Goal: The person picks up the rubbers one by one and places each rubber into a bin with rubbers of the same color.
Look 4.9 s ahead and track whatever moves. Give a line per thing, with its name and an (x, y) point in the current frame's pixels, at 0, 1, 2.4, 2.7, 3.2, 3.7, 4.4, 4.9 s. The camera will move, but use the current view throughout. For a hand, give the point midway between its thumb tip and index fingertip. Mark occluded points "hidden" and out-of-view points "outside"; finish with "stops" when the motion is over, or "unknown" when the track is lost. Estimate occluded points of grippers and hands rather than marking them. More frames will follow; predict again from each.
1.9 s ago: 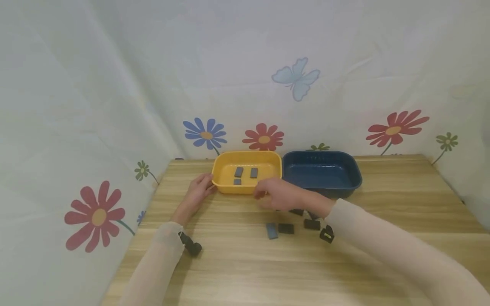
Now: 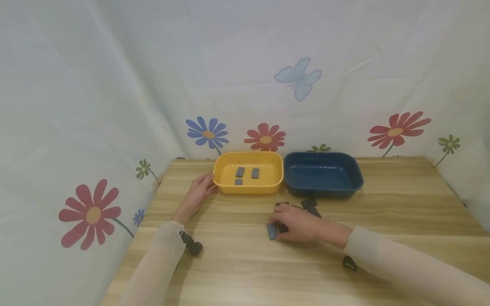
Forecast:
blue-gray rubber: (273, 231) (271, 225) (256, 176) (254, 178) stops
right hand: (268, 230) (266, 222) (252, 177) stops

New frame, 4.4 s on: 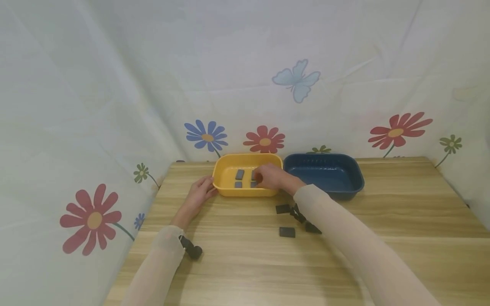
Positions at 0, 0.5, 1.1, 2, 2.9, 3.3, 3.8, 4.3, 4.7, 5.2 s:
left hand: (210, 176) (210, 176) (211, 174) (248, 177) (278, 203) (279, 207) stops
right hand: (251, 183) (251, 181) (259, 177) (301, 178) (352, 162) (350, 164) (348, 166) stops

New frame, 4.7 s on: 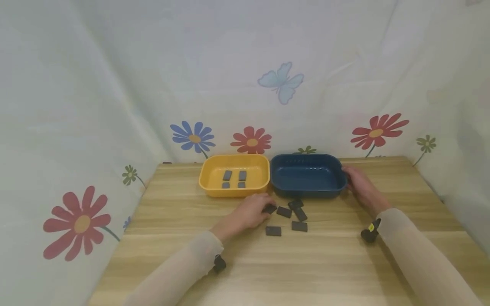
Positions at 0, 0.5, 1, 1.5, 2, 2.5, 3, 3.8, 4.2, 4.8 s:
black rubber: (269, 208) (268, 208) (268, 211) (268, 211) (268, 211) (268, 212) (267, 211) (277, 177) (286, 166) (291, 167)
left hand: (268, 209) (269, 209) (265, 210) (265, 210) (266, 210) (265, 210) (265, 211) (278, 178) (287, 166) (289, 167)

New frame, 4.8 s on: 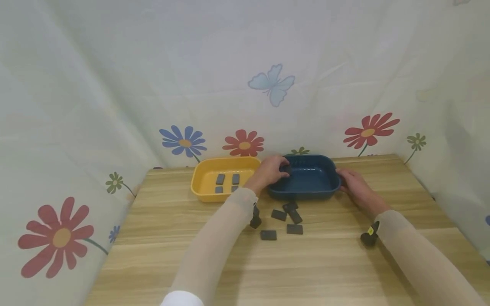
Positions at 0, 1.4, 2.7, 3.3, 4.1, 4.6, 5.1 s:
left hand: (283, 169) (281, 174) (281, 175) (282, 174) (287, 166) (280, 187) (276, 211)

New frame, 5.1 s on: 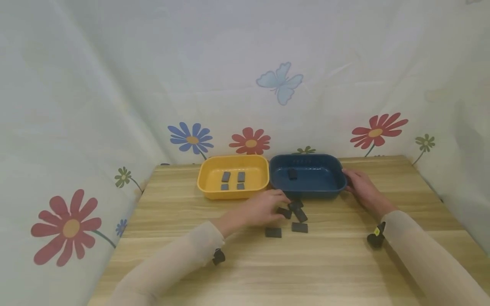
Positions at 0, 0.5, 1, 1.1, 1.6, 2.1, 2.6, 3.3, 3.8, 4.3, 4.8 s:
black rubber: (284, 212) (284, 214) (284, 214) (285, 215) (286, 217) (287, 219) (286, 221) (288, 217) (306, 190) (308, 171) (304, 170)
left hand: (281, 209) (283, 213) (282, 214) (282, 215) (282, 216) (282, 217) (281, 219) (283, 215) (299, 189) (301, 170) (298, 170)

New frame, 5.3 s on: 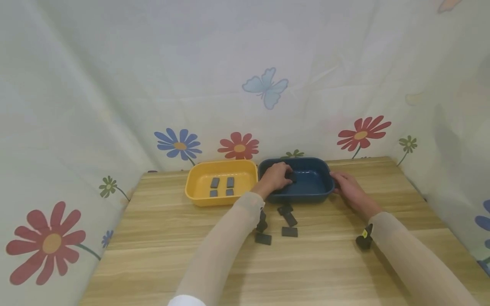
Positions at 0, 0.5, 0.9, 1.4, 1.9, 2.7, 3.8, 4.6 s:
black rubber: (285, 209) (285, 209) (285, 209) (285, 209) (285, 209) (286, 210) (282, 218) (282, 218)
left hand: (286, 176) (286, 176) (285, 176) (278, 178) (278, 200) (283, 209) (278, 216) (276, 217)

